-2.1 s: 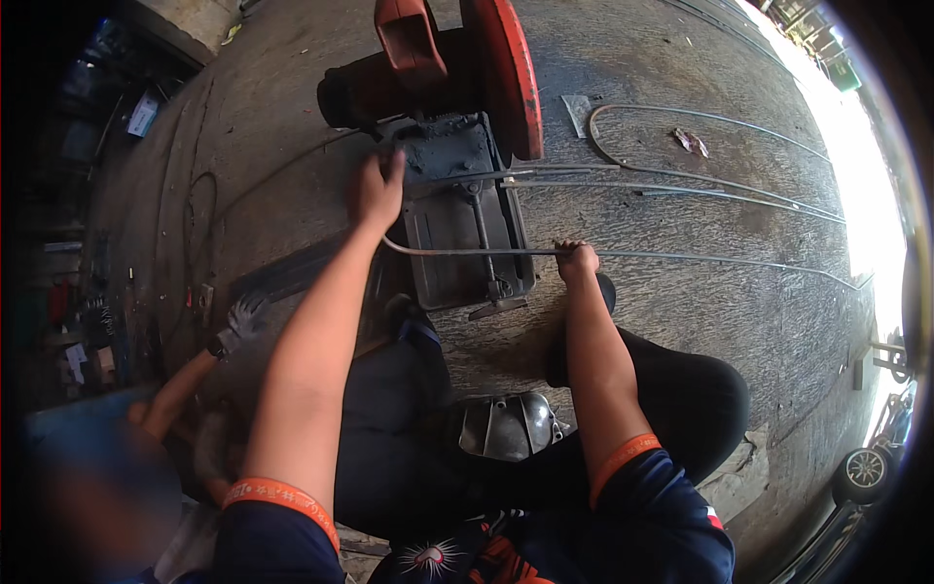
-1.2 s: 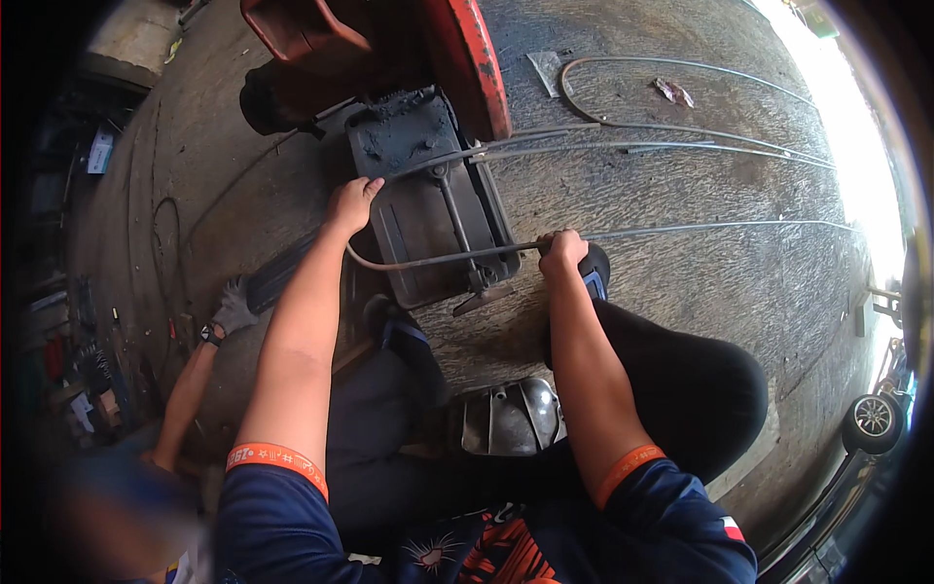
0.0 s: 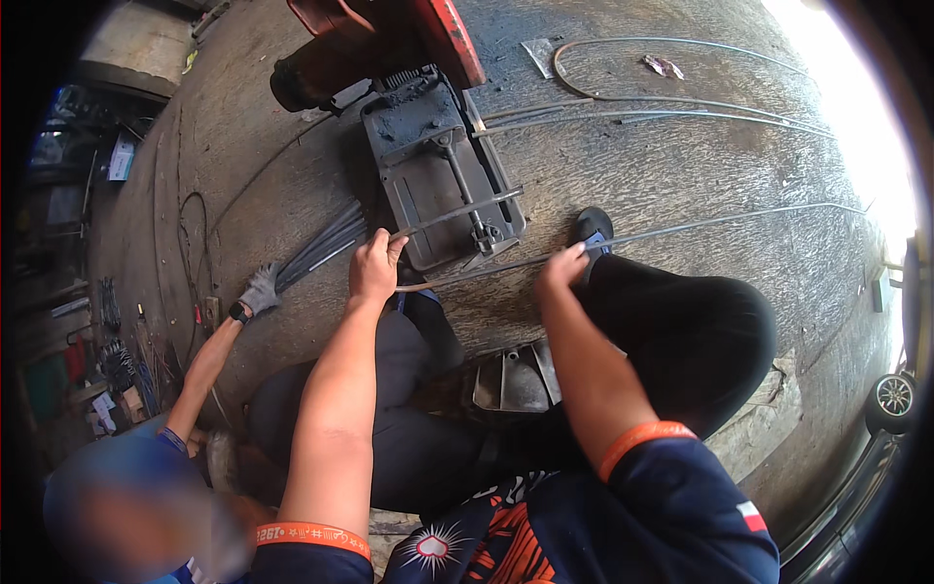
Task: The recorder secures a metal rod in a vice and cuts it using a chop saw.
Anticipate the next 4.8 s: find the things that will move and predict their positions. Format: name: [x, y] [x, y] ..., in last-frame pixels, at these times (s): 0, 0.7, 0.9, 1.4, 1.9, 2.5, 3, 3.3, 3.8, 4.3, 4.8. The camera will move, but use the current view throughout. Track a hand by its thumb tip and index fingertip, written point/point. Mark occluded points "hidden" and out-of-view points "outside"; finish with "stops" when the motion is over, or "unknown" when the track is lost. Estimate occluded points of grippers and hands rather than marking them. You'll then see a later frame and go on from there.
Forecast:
long hook-shaped steel rod: [489, 270] [473, 272] [470, 273] [468, 286] [473, 285] [474, 286] [477, 283] [493, 274] [508, 271] stops
left hand: [406, 235]/[389, 241] [402, 230]/[383, 239] [404, 229]/[384, 236] [410, 243]/[391, 253] [410, 241]/[391, 251] [411, 242]/[392, 254] [410, 241]/[391, 251] [407, 237]/[388, 246] [403, 255]/[387, 261] stops
right hand: [583, 245]/[574, 252] [507, 246]/[514, 240] [492, 265]/[492, 259] [498, 267]/[502, 252] [504, 248]/[512, 243] [503, 257]/[515, 242] [498, 242]/[497, 251] [574, 195]/[583, 191] [581, 121]/[566, 110] [581, 133]/[567, 125] [616, 131]/[612, 119]

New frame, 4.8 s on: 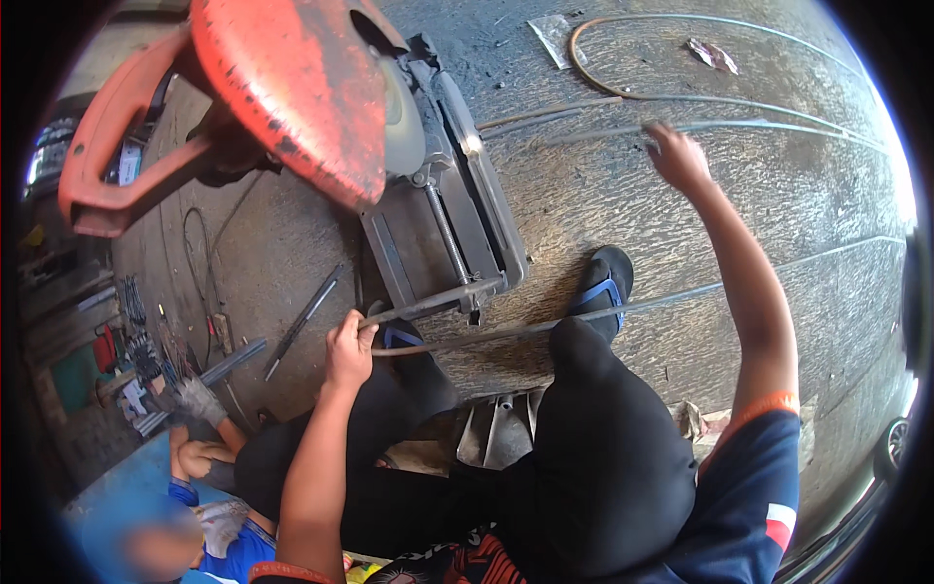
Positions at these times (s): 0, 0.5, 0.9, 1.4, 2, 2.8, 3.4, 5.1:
long hook-shaped steel rod: [504, 333] [489, 336] [489, 338] [518, 314] [532, 319] [538, 325] [537, 319] [546, 303]
long straight steel rod: [700, 124] [725, 150] stops
left hand: [379, 322]/[362, 326] [365, 305]/[350, 311] [359, 322]/[349, 307] [497, 306]/[492, 310] [509, 314]/[514, 314] [484, 313]/[492, 310] [507, 317]/[502, 309] [503, 290]/[517, 287]
right hand: [649, 144]/[645, 127] [600, 319]/[624, 309] [605, 320]/[631, 308] [612, 312]/[635, 300] [615, 318]/[639, 308] [615, 324]/[631, 311] [614, 318]/[638, 309] [659, 344]/[688, 324]

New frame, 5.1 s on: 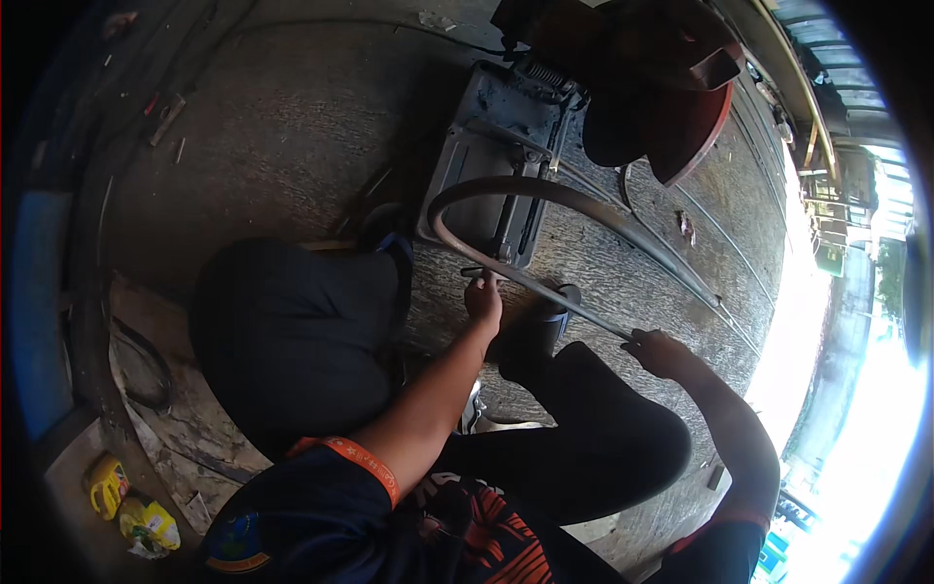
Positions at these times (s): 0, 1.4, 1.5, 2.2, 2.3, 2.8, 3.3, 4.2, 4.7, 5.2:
long hook-shaped steel rod: [547, 292] [511, 254] [510, 254] [511, 258] stops
left hand: [490, 268]/[490, 273] [476, 267]/[461, 262] [478, 267]/[459, 258] [460, 274]/[440, 272] [476, 276]/[451, 266] [481, 283]/[450, 263] [491, 274]/[472, 270] [473, 269]/[468, 265] [465, 265]/[470, 266] [496, 271]/[491, 273]
right hand: [625, 346]/[636, 346] [581, 305]/[592, 312] [580, 304]/[591, 312] [576, 307]/[582, 311] [575, 307]/[580, 312] [574, 307]/[580, 315] [571, 309]/[580, 315] stops

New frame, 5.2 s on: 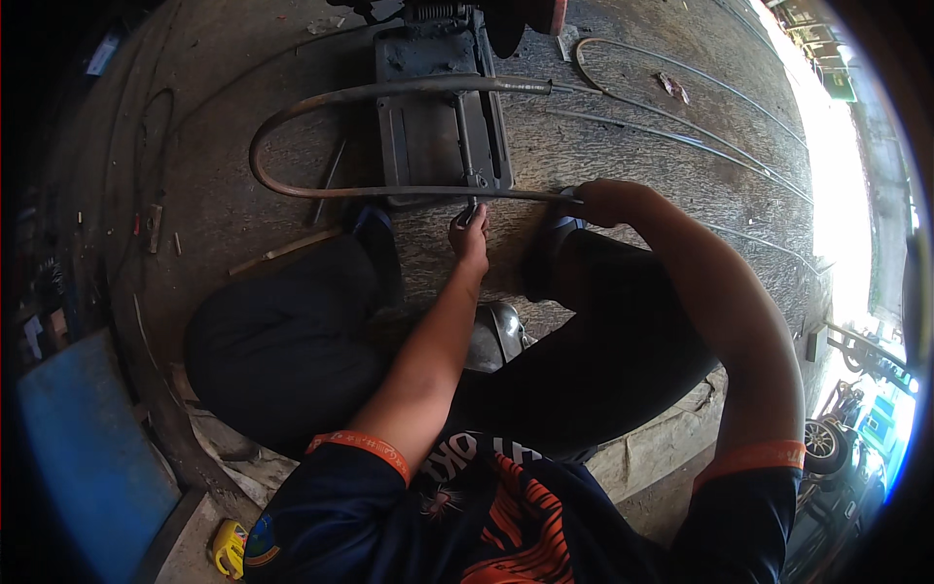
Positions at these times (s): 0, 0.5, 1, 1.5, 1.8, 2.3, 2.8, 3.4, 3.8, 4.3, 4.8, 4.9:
left hand: [485, 205]/[483, 209] [471, 210]/[478, 217] [481, 222]/[454, 218] [480, 219]/[469, 216] [467, 215]/[471, 212] [479, 215]/[481, 220] [469, 218]/[450, 222] [487, 217]/[481, 217] [473, 216]/[473, 216] [469, 213]/[465, 217] [474, 213]/[477, 219] [467, 215]/[471, 221]

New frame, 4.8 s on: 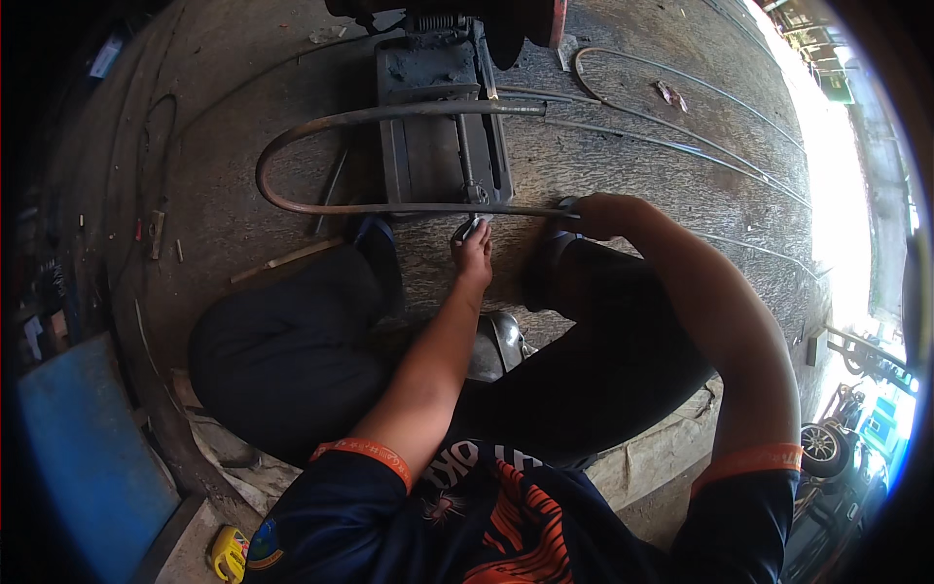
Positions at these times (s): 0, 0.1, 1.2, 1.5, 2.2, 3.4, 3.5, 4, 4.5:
long hook-shaped steel rod: [482, 209] [482, 208] [481, 210] [483, 211] [483, 211] [497, 205] [502, 209] [552, 172] [547, 185]
left hand: [474, 223]/[477, 229] [467, 226]/[471, 231] [478, 237]/[473, 235] [478, 230]/[481, 222] [468, 227]/[471, 227] [253, 203]/[279, 95] [257, 204]/[281, 79] unknown
right hand: [563, 227]/[566, 221] [563, 227]/[566, 220] [565, 231]/[564, 224] [562, 230]/[562, 222] [560, 231]/[564, 222] [622, 230]/[608, 228] [627, 236]/[619, 234] [681, 219]/[680, 213] [730, 230]/[733, 234]

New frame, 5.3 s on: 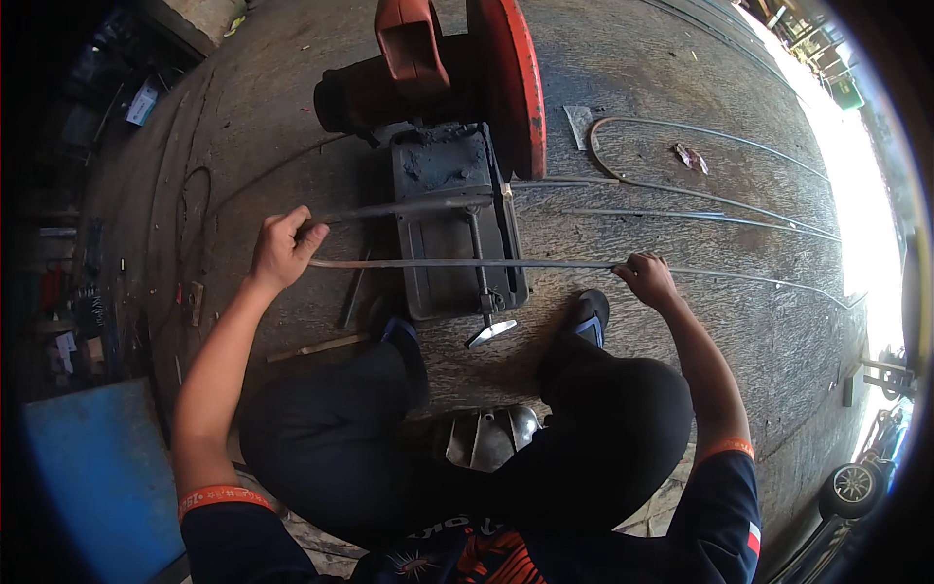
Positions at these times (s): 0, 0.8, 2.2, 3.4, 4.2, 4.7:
long hook-shaped steel rod: [489, 263] [473, 249] [523, 296] [480, 175] [491, 199] [492, 203]
left hand: [330, 228]/[304, 235] [343, 181]/[326, 201] [374, 285]/[346, 309] [321, 221]/[315, 252] [343, 239]/[340, 266] [374, 214]/[366, 214]
right hand: [617, 270]/[634, 273] [597, 263]/[617, 269] [658, 262]/[660, 265] [607, 162]/[602, 158] [597, 177]/[596, 179] [594, 181]/[595, 184]

